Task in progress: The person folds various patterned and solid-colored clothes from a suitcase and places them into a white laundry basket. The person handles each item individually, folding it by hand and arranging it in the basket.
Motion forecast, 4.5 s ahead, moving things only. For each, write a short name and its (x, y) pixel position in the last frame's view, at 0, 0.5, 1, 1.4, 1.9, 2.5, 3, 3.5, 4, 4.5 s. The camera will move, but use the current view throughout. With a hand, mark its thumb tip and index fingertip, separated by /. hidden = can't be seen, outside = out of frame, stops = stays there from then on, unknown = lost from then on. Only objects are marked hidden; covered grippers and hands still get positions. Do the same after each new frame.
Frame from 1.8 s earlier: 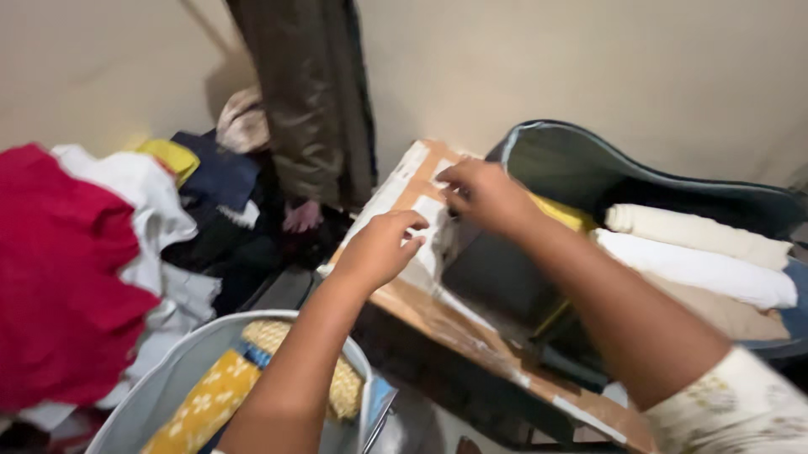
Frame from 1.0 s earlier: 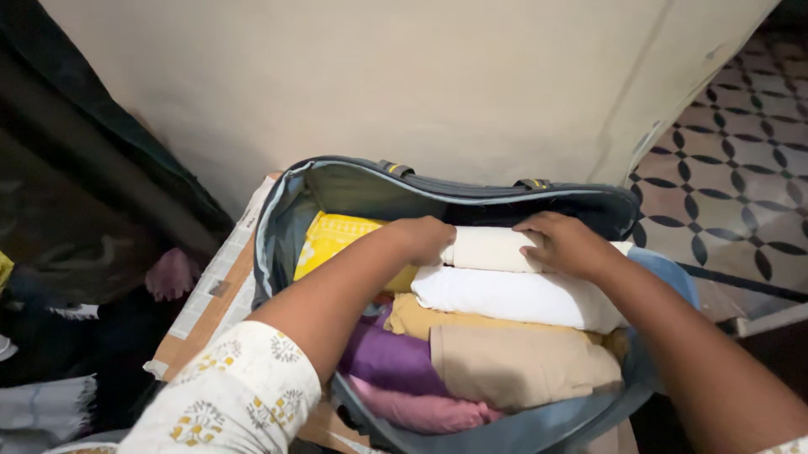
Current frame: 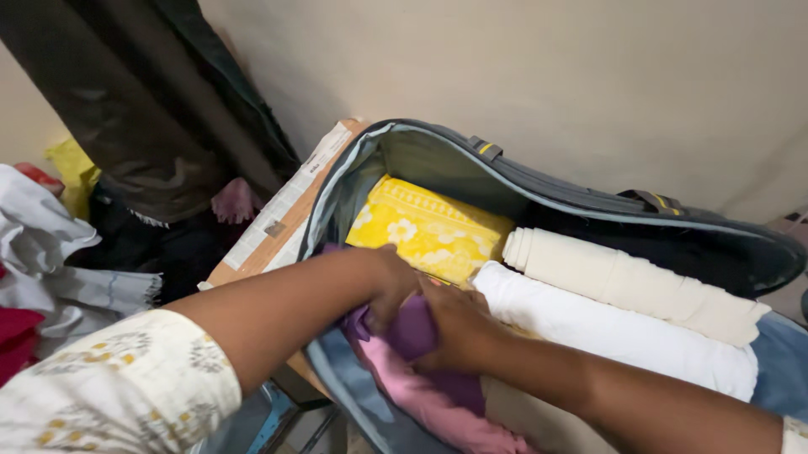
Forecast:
purple rolled garment: (407, 328) (308, 205) outside outside outside outside outside outside outside outside
left hand: (369, 331)/(404, 312) (324, 194)/(355, 146) (41, 422)/(74, 351) outside outside outside outside outside (68, 451)/(64, 436) (96, 278)/(97, 249)
right hand: (414, 366)/(418, 267) (393, 231)/(386, 177) (124, 413)/(65, 327) outside outside outside outside outside (84, 427)/(45, 416) (131, 179)/(120, 163)

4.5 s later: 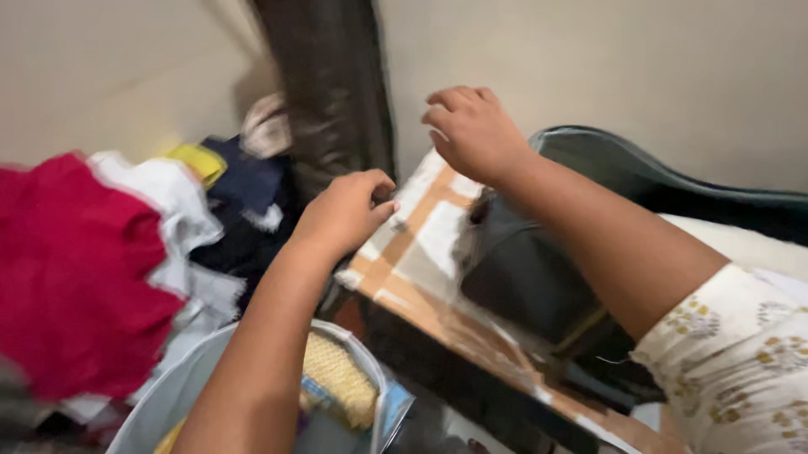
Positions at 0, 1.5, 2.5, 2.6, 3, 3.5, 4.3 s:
pink rolled garment: hidden (651, 312) (561, 187) (497, 220) (233, 412) outside outside
left hand: (397, 207)/(389, 187) (531, 275)/(550, 250) (467, 178)/(473, 144) (388, 223)/(400, 182) (248, 419)/(216, 392) outside outside
right hand: (437, 136)/(429, 123) (551, 336)/(529, 313) (561, 240)/(541, 160) (515, 246)/(487, 170) (337, 343)/(316, 320) (340, 429)/(331, 424) (351, 427)/(334, 420)

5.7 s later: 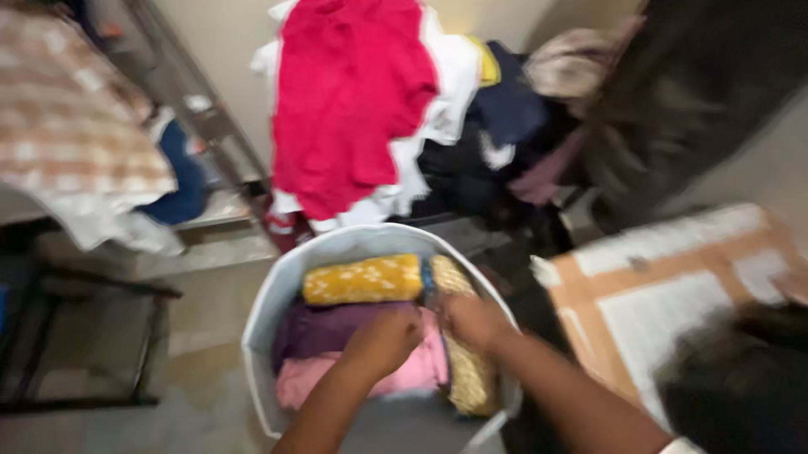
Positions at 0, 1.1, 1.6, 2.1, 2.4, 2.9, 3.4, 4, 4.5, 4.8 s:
maroon patterned rolled garment: hidden hidden outside outside outside outside (538, 280) (388, 339) (390, 353) (393, 353)
left hand: (430, 330)/(424, 329) outside outside/(807, 402) outside outside outside (465, 251)/(453, 234) (350, 358)/(357, 337) (348, 383)/(347, 351) (346, 362)/(343, 340)
right hand: (439, 323)/(431, 312) (783, 426)/(767, 394) outside/(758, 427) (791, 429)/(775, 373) outside outside (596, 257)/(580, 218) (439, 345)/(418, 319) (440, 361)/(420, 332) (458, 373)/(429, 332)

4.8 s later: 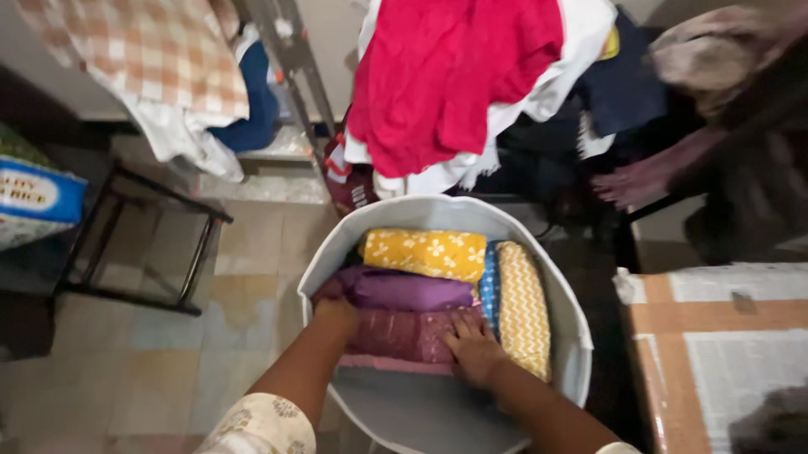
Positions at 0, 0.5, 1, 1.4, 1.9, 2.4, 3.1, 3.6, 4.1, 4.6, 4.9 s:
maroon patterned rolled garment: (398, 334) (416, 301) stops
blue patterned rolled garment: outside outside outside outside outside outside hidden outside (500, 300) (498, 298) (485, 306)
left hand: (350, 333)/(350, 311) (500, 241)/(492, 224) outside outside outside outside outside (654, 194)/(732, 152) (449, 215)/(464, 193) (487, 258)/(478, 237) (472, 265)/(471, 241)
right hand: (457, 367)/(437, 320) (664, 234)/(650, 212) outside outside outside/(749, 439) outside/(789, 448) outside outside (496, 378)/(505, 319) (486, 385)/(482, 339) (471, 389)/(468, 362)

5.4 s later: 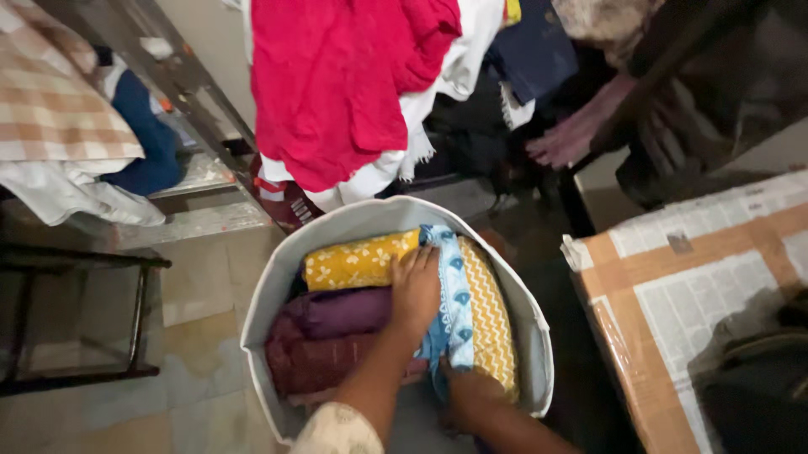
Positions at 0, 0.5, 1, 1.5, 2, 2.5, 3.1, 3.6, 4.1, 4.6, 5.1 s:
blue patterned rolled garment: (451, 303) (432, 294) (432, 294) (432, 294) (429, 298) (485, 265) stops
left hand: (431, 272)/(434, 249) (400, 201)/(404, 166) (401, 259)/(409, 257) (386, 249)/(391, 235) (444, 379)/(432, 375) (466, 343)/(450, 328) outside outside outside outside (711, 276)/(796, 239)
right hand: (443, 421)/(450, 367) (406, 369)/(393, 310) (403, 350)/(374, 328) (417, 365)/(391, 336) (511, 376)/(508, 351) outside outside outside outside outside outside/(792, 248)

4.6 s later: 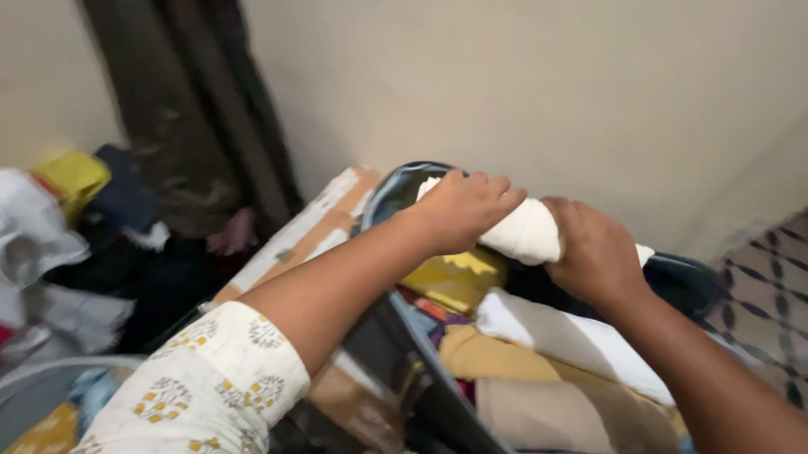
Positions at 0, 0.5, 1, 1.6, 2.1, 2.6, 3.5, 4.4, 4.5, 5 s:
cream rolled garment: (528, 230) (96, 312) outside outside outside outside hidden hidden hidden hidden
white rolled garment: (568, 343) (568, 343) (568, 343) (568, 343) (568, 343) (568, 343) (568, 343) (622, 316) (625, 309) (535, 220)
left hand: (480, 223)/(512, 198) (96, 314)/(81, 277) outside outside outside (170, 431)/(169, 431) (593, 290)/(586, 276) (579, 319)/(601, 295) (588, 318)/(606, 286) (490, 214)/(521, 190)
right hand: (546, 245)/(540, 204) (195, 298)/(142, 269) outside outside outside (216, 441)/(213, 439) (640, 267)/(637, 254) (643, 347)/(639, 297) (641, 343)/(645, 290) (570, 256)/(566, 211)

